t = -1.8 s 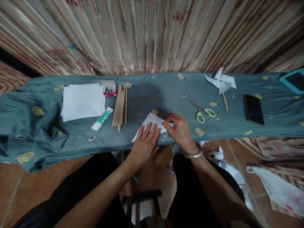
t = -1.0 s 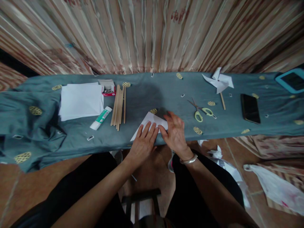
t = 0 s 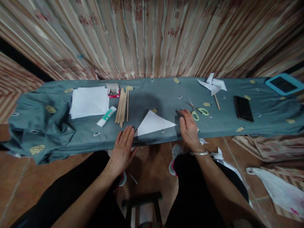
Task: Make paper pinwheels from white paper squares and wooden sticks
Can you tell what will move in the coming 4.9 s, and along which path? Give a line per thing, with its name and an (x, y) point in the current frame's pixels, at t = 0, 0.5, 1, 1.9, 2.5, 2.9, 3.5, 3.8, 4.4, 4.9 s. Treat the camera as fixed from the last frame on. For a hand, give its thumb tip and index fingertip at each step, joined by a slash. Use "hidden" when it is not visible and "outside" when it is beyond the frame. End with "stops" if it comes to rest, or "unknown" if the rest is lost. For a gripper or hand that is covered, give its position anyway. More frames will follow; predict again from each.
creased white paper square: (153, 124) (153, 126) (153, 125) (154, 126) (154, 123) (160, 126) (146, 110) (140, 106) (134, 100) (140, 103)
green-handled scissors: (196, 110) (196, 110) (196, 110) (196, 110) (196, 110) (194, 111) (182, 114) (174, 123) (169, 134) (168, 136)
left hand: (136, 146)/(135, 129) (140, 134)/(140, 118) (143, 136)/(150, 132) (146, 139)/(153, 130) (145, 131)/(147, 121) (146, 129)/(150, 122) (138, 116)/(135, 102) (136, 113)/(116, 91) (130, 111)/(126, 104) (133, 113)/(129, 107)
right hand: (179, 119)/(177, 112) (164, 127)/(163, 124) (167, 132)/(162, 129) (165, 139)/(159, 135) (185, 123)/(179, 116) (195, 115)/(197, 112) (183, 121)/(183, 114) (176, 132)/(172, 122) (170, 144)/(162, 133) (167, 145)/(160, 136)

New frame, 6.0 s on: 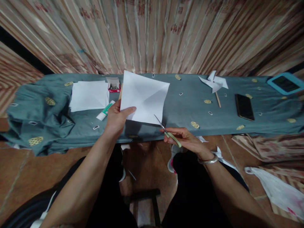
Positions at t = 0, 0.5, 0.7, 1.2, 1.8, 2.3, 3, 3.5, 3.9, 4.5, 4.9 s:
creased white paper square: (143, 98) (143, 99) (144, 98) (146, 101) (149, 104) (150, 104) (151, 106) (152, 107) (152, 108) (152, 107) (148, 104)
left hand: (136, 108)/(132, 102) (136, 109)/(132, 101) (136, 109)/(132, 101) (139, 111)/(135, 104) (141, 112)/(137, 104) (142, 113)/(138, 105) (145, 114)/(140, 107) (145, 115)/(141, 107) (146, 115)/(141, 107) (145, 115)/(141, 107) (141, 111)/(136, 104)
right hand: (166, 142)/(160, 132) (166, 142)/(159, 132) (165, 142)/(159, 133) (166, 142)/(159, 132) (165, 142)/(161, 135) (166, 142)/(161, 135) (166, 140)/(164, 139) (165, 140)/(163, 138) (165, 139)/(160, 137) (165, 138)/(164, 139) (167, 143)/(161, 137)

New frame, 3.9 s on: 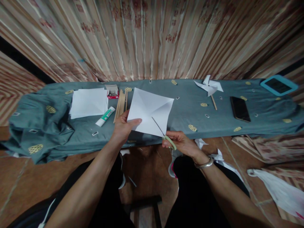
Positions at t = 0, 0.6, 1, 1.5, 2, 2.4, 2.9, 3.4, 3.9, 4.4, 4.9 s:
creased white paper square: (150, 113) (149, 113) (145, 109) (152, 121) (153, 122) (147, 99) (139, 95) (128, 91) (132, 94) stops
green-handled scissors: (164, 136) (164, 135) (164, 137) (192, 114) (178, 113) (172, 102) (166, 109) (152, 126) stops
left hand: (143, 120)/(138, 113) (143, 120)/(139, 112) (138, 117)/(134, 110) (143, 125)/(137, 113) (129, 116)/(130, 108) (151, 113)/(149, 112) (146, 103)/(137, 96) (136, 99)/(125, 92) (139, 101)/(127, 95) stops
right hand: (162, 143)/(158, 141) (162, 143)/(162, 143) (164, 147)/(159, 141) (179, 123)/(183, 113) (170, 122)/(172, 114) (161, 107)/(166, 103) (157, 113)/(158, 111) (147, 134)/(146, 135) stops

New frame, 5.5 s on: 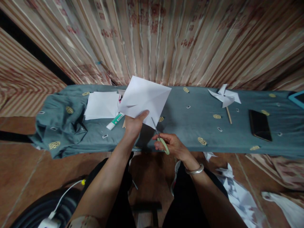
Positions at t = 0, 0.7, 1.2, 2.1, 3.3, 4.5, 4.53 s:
creased white paper square: (144, 101) (143, 102) (146, 103) (150, 105) (152, 106) stops
left hand: (149, 110)/(140, 103) (148, 110)/(140, 104) (149, 113)/(144, 108) (151, 115)/(146, 108) (154, 117)/(148, 109) (155, 119)/(151, 110) (155, 119)/(151, 110)
right hand: (153, 145)/(152, 142) (153, 146)/(153, 141) (153, 145)/(153, 140) (153, 143)/(153, 139) (154, 142)/(155, 136) stops

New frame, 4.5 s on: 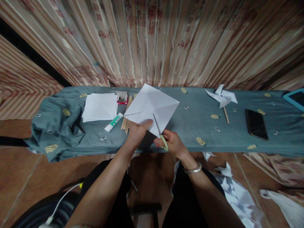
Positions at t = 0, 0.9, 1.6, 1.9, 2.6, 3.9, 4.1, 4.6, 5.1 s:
creased white paper square: (152, 109) (151, 110) (151, 108) (146, 106) (165, 128) (148, 104) (150, 105) stops
green-handled scissors: (161, 134) (160, 134) (160, 135) (169, 140) (190, 124) (171, 137) (169, 139) stops
left hand: (153, 120)/(149, 112) (153, 120)/(149, 112) (152, 120)/(147, 111) (148, 117)/(143, 109) (159, 137)/(157, 135) (154, 115)/(144, 105) (154, 116)/(144, 107) (156, 118)/(146, 106) (156, 118)/(147, 107)
right hand: (152, 141)/(154, 137) (152, 141)/(155, 138) (152, 145)/(154, 140) (164, 149)/(163, 144) (181, 130)/(179, 126) (169, 144)/(163, 142) (167, 148)/(162, 147) (165, 150)/(163, 147) (164, 153)/(163, 147)

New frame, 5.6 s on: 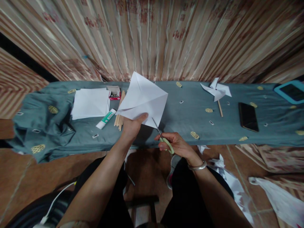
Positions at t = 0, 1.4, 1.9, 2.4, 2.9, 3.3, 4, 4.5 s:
creased white paper square: (143, 101) (147, 104) (149, 105) (150, 107) stops
left hand: (148, 113)/(140, 102) (151, 117)/(144, 107) (153, 118)/(146, 108) (153, 119)/(148, 110) (155, 120)/(149, 111) stops
right hand: (156, 149)/(156, 142) (156, 146)/(155, 141) (155, 144)/(155, 140) (154, 143)/(154, 140) stops

